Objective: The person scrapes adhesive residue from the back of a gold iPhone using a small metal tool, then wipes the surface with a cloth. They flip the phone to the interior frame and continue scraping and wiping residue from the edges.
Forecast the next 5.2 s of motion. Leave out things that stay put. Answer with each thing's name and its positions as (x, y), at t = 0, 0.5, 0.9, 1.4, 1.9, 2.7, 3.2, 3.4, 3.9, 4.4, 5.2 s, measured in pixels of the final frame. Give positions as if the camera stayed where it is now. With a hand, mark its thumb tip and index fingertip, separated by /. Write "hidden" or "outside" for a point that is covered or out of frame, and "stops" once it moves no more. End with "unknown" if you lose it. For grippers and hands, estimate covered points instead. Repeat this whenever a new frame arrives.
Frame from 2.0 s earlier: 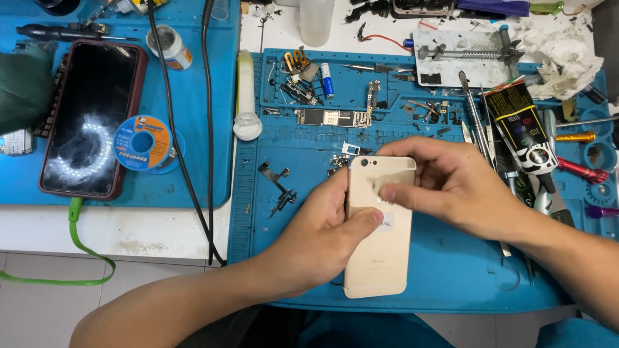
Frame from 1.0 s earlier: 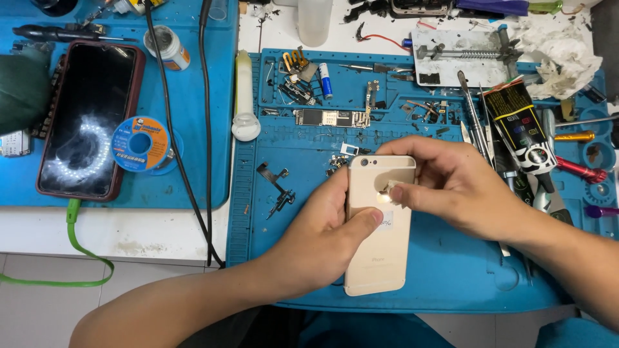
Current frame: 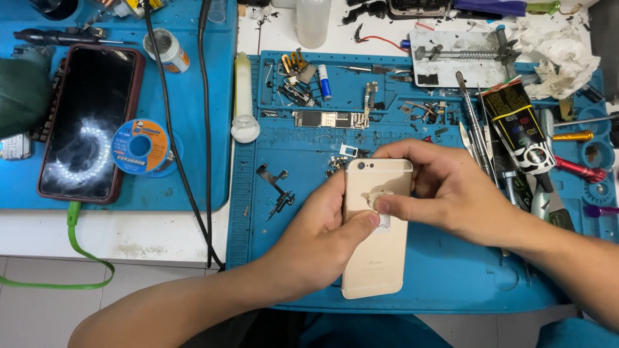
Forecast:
gold iPhone back housing: (376, 229) (372, 226) (369, 220) (364, 217) (369, 224) (360, 211) (375, 217) (379, 221) (374, 212) (368, 212) (380, 227)
small white tissue wad: (373, 199) (402, 184) (393, 185) (390, 214) (405, 155) (407, 162) (386, 181) (378, 188) (396, 181) (394, 182) (382, 203)
left hand: (381, 214)/(388, 175) (375, 212)/(386, 179) (370, 205)/(380, 169) (366, 200)/(374, 162) (371, 207)/(382, 172) (360, 196)/(368, 160) (377, 203)/(388, 164) (382, 216)/(395, 169) (374, 207)/(382, 165) (389, 208)/(388, 168) (393, 223)/(398, 198)
right hand: (380, 206)/(373, 169) (401, 183)/(373, 153) (394, 188)/(374, 147) (392, 219)/(364, 146) (410, 159)/(377, 148) (411, 168)/(409, 157) (392, 191)/(411, 149) (384, 197)/(394, 151) (398, 190)/(384, 142) (403, 188)/(392, 148) (387, 211)/(389, 188)

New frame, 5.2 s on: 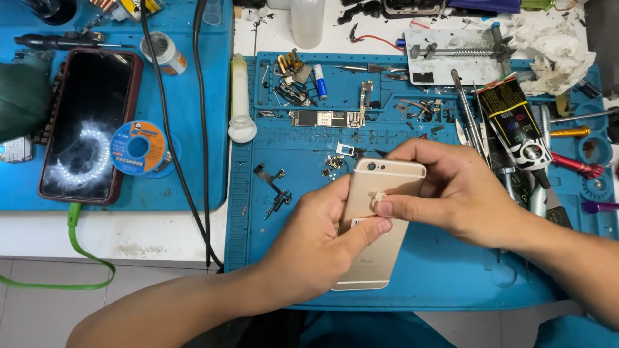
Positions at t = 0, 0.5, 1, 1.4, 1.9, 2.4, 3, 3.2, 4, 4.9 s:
gold iPhone back housing: (375, 224) (379, 224) (381, 237) (378, 239) (356, 238) (330, 233) (344, 231) (348, 233) (351, 237) (350, 239)
small white tissue wad: (377, 200) (388, 194) (394, 174) (390, 177) (413, 144) (406, 160) (433, 173) (423, 186) (395, 192) (385, 197)
left hand: (387, 220)/(393, 195) (391, 220)/(397, 191) (398, 230)/(399, 205) (394, 235)/(395, 219) (360, 201)/(380, 181) (335, 170)/(391, 207) (352, 196)/(406, 194) (360, 196)/(404, 200) (383, 211)/(396, 183) (385, 205)/(392, 210)
right hand: (382, 209)/(384, 186) (390, 202)/(377, 171) (393, 179)/(379, 166) (389, 183)/(385, 182) (416, 152)/(396, 142) (406, 171)/(415, 151) (435, 180)/(439, 165) (426, 192)/(424, 180) (402, 198)/(399, 182) (401, 192)/(394, 186)

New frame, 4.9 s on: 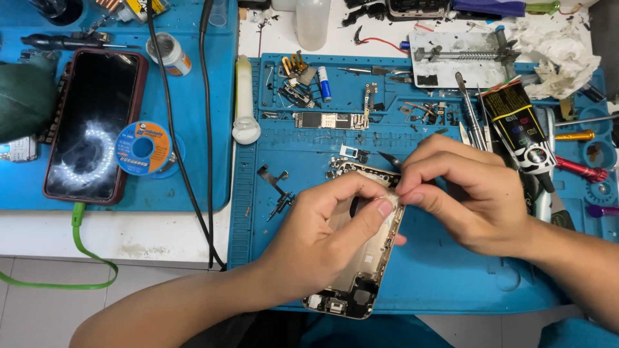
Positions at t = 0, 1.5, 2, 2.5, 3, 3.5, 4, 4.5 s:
small white tissue wad: (392, 199) (360, 211) (360, 209) (360, 208) (357, 201) (365, 202) stops
red precision screwdriver: hidden hidden hidden hidden hidden (453, 135) (492, 141) (488, 140)
left hand: (392, 208)/(398, 212) (371, 216)/(357, 231) (372, 211)/(359, 227) (373, 210)/(362, 226) (368, 206)/(358, 221) (370, 206)/(366, 222) stops
right hand: (407, 194)/(400, 188) (411, 191)/(405, 178) (401, 180)/(395, 164) (398, 180)/(390, 164) (415, 150)/(413, 131) (446, 145)/(459, 153) (454, 168)/(463, 146) (452, 161)/(464, 141)

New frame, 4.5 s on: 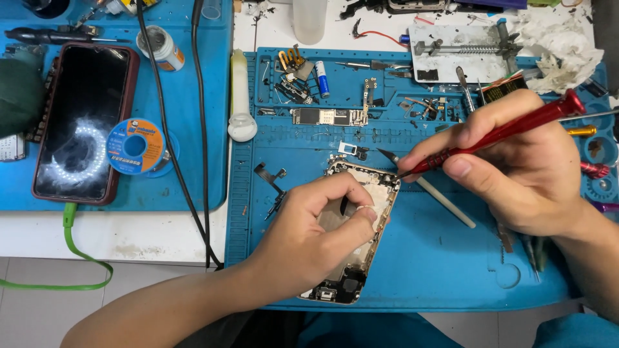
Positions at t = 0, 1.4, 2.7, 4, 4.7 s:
red precision screwdriver: (490, 138) (482, 188) (482, 198) (486, 203) (486, 205)
left hand: (371, 211)/(364, 226) (367, 221)/(357, 230) (364, 223)/(353, 230) (361, 216)/(356, 228) (365, 217)/(358, 229)
right hand: (453, 160)/(466, 140) (429, 203)/(447, 200) (422, 202)/(456, 201) (427, 213)/(465, 195) (429, 200)/(464, 190)

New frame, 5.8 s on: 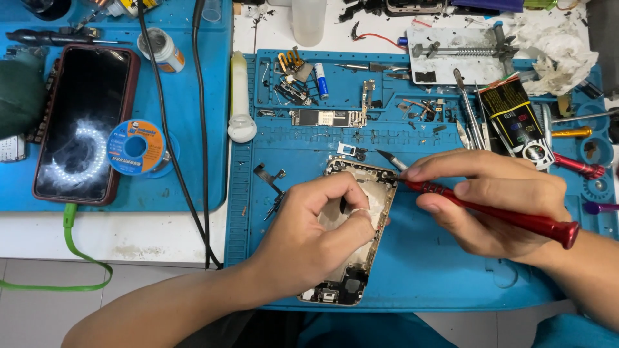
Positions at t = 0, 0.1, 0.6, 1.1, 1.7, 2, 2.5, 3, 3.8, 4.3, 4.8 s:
gold iPhone back housing: (348, 231) (349, 231) (351, 232) (346, 236) (349, 236) (352, 233) (350, 242) (346, 242) (355, 244) (347, 247) (353, 242)
small white tissue wad: (359, 211) (359, 211) (364, 209) (362, 208) (358, 210) (362, 209) (364, 213) (357, 210) (373, 213) (364, 208) (369, 206)
red precision screwdriver: (486, 206) (484, 206) (479, 200) (480, 190) (490, 196) (474, 208) (479, 178) (498, 177) (484, 186) (501, 202) (484, 235)
left hand: (363, 216)/(356, 228) (363, 217)/(355, 229) (369, 216)/(366, 227) (368, 213)/(362, 224) (364, 213)/(357, 228) (366, 212)/(362, 223) (369, 215)/(363, 229) (364, 214)/(358, 229) (377, 222)/(372, 228) (372, 212)/(368, 225) (376, 213)/(370, 221)
right hand: (427, 207)/(470, 195) (426, 205)/(467, 193) (423, 197)/(457, 185) (422, 188)/(437, 197) (431, 197)/(467, 182) (415, 199)/(439, 201) (423, 184)/(442, 176) (441, 187)/(459, 182) (426, 189)/(442, 181) (440, 200)/(468, 190) (422, 215)/(450, 211)

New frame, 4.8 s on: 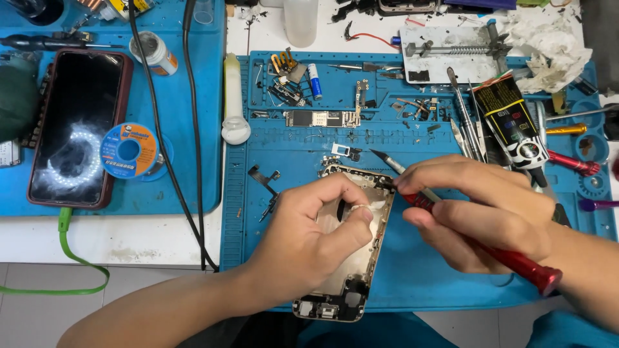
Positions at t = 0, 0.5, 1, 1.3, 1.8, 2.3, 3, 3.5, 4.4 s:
gold iPhone back housing: (345, 243) (345, 251) (342, 249) (346, 246) (339, 250) (342, 250) (339, 251) stops
red precision screwdriver: (474, 235) (496, 197) (487, 228) (488, 226) (488, 232) (493, 212) (481, 251) (494, 232) (502, 223)
right hand: (413, 216)/(440, 211) (428, 196)/(442, 213) (422, 216)/(446, 209) (422, 212)/(445, 208) (424, 221)/(448, 213) (431, 206)/(450, 212) (419, 231)/(440, 223) (437, 213)/(456, 209) (439, 211)/(454, 230)

